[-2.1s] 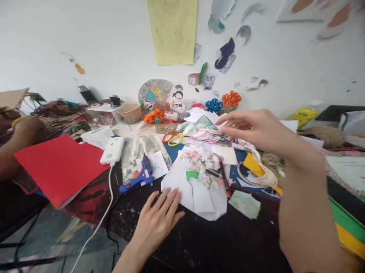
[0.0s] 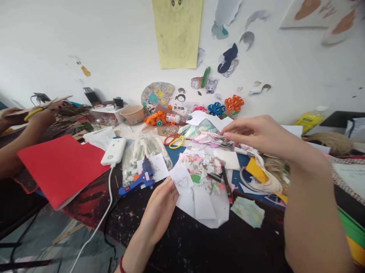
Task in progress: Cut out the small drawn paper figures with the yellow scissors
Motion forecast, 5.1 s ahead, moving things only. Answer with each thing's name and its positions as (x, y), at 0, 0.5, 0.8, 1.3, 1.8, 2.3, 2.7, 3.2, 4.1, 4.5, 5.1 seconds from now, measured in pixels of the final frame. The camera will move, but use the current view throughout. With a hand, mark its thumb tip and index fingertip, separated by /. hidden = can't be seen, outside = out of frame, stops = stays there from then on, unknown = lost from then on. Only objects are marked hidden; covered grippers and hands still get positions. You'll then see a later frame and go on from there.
small white paper with drawn face: (181, 180) (184, 175) (195, 162) (204, 151) (210, 141) (236, 107) (245, 97) (228, 108) (224, 113) (223, 114) (220, 113)
left hand: (175, 179)/(183, 166) (177, 174)/(186, 163) (191, 158)/(201, 150) (200, 146)/(210, 141) (205, 137)/(213, 142) (228, 100)/(237, 107) (237, 90)/(239, 103) (227, 95)/(227, 101) (221, 103)/(221, 110) (220, 103)/(223, 107) (216, 101)/(220, 102)
right hand: (223, 136)/(223, 137) (214, 144)/(211, 143) (203, 145)/(201, 145) (209, 140)/(209, 140) (218, 131)/(219, 132) (254, 99)/(253, 96) (259, 96)/(259, 99) (240, 104)/(241, 109) (235, 110)/(236, 114) (234, 111)/(234, 115) (228, 118)/(228, 122)

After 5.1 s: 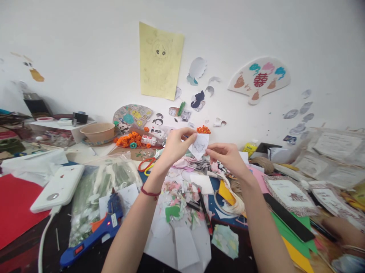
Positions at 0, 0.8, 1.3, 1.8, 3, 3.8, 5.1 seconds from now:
small white paper with drawn face: (200, 146) (212, 182) (224, 183) (221, 188) (236, 189) (189, 202) (185, 175)
pale green patterned paper piece: (225, 240) (225, 240) (225, 240) (225, 240) (196, 230) (185, 225) (188, 201)
left hand: (196, 135)/(199, 136) (179, 199)/(186, 200) (154, 194)/(158, 191) (184, 237)/(181, 234) (201, 243)/(194, 214) (192, 226)/(189, 226) (183, 201)/(179, 204)
right hand: (206, 150)/(205, 153) (217, 191)/(215, 185) (224, 194)/(224, 193) (224, 199)/(223, 199) (236, 200)/(237, 200) (192, 220)/(194, 213) (189, 187)/(190, 185)

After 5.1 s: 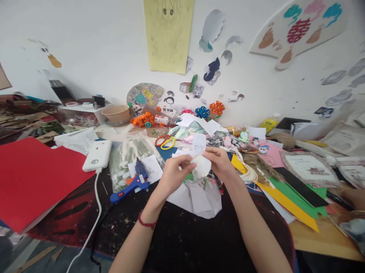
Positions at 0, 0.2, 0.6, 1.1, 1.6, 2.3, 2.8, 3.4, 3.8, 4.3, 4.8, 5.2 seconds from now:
small white paper with drawn face: (198, 144) (197, 145) (198, 147) (200, 147) (203, 144) (188, 157) (186, 157) hidden hidden hidden hidden hidden
pale green patterned paper piece: (201, 167) (196, 162) (195, 165) (194, 162) (198, 161) hidden hidden (202, 160) (198, 155) (196, 159) (199, 161) (204, 173)
left hand: (196, 164)/(193, 168) (203, 168)/(197, 161) (204, 172)/(197, 174) (200, 159)/(196, 161) (198, 168)/(194, 160) (179, 151)/(178, 152) (181, 153)/(182, 150) (197, 175)/(209, 168) (190, 168)/(202, 162) (181, 162)/(192, 152) (182, 167)/(193, 161) (198, 169)/(196, 170)
right hand: (202, 153)/(203, 153) (201, 155)/(202, 154) (202, 155)/(204, 153) (201, 157)/(203, 155) (205, 152)/(207, 151) (193, 165)/(195, 164) (189, 165)/(192, 163) (202, 154)/(198, 166) (203, 155)/(202, 160) (202, 156)/(201, 161) (204, 155)/(205, 161) (201, 165)/(207, 169)

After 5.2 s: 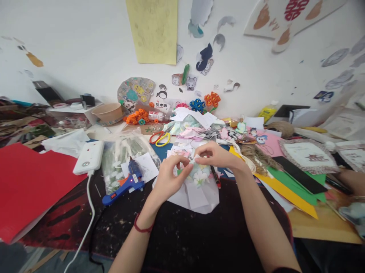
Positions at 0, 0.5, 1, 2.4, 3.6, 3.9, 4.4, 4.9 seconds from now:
small white paper with drawn face: hidden hidden hidden (182, 150) (189, 159) (193, 156) (192, 163) (189, 163)
pale green patterned paper piece: (198, 168) (190, 159) (182, 152) hidden hidden hidden hidden hidden
left hand: (192, 165)/(190, 166) (183, 159)/(182, 163) (175, 154)/(174, 157) (183, 162)/(187, 160) (178, 159)/(177, 158) (164, 151)/(163, 150) (177, 156)/(181, 155) (184, 162)/(184, 165)
right hand: (194, 160)/(201, 164) (186, 155)/(186, 155) (184, 159)/(195, 164) (192, 149)/(182, 153) (192, 160)/(194, 164) (195, 156)/(197, 160) (195, 163)/(202, 167) (191, 165)/(191, 167)

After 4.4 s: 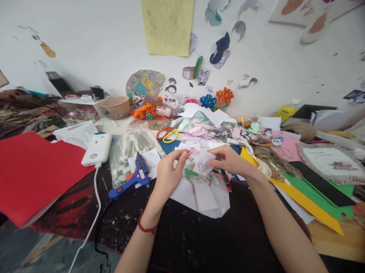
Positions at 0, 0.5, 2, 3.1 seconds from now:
small white paper with drawn face: (202, 162) (199, 162) (164, 156) (160, 160)
blue hot glue gun: (134, 179) (134, 179) (127, 175) (121, 174)
left hand: (187, 154)/(191, 153) (194, 161)/(194, 164) (124, 184)/(126, 170) (111, 189)/(117, 181)
right hand: (206, 163)/(212, 167) (201, 164)/(200, 166) (164, 153)/(165, 152) (163, 170)/(163, 153)

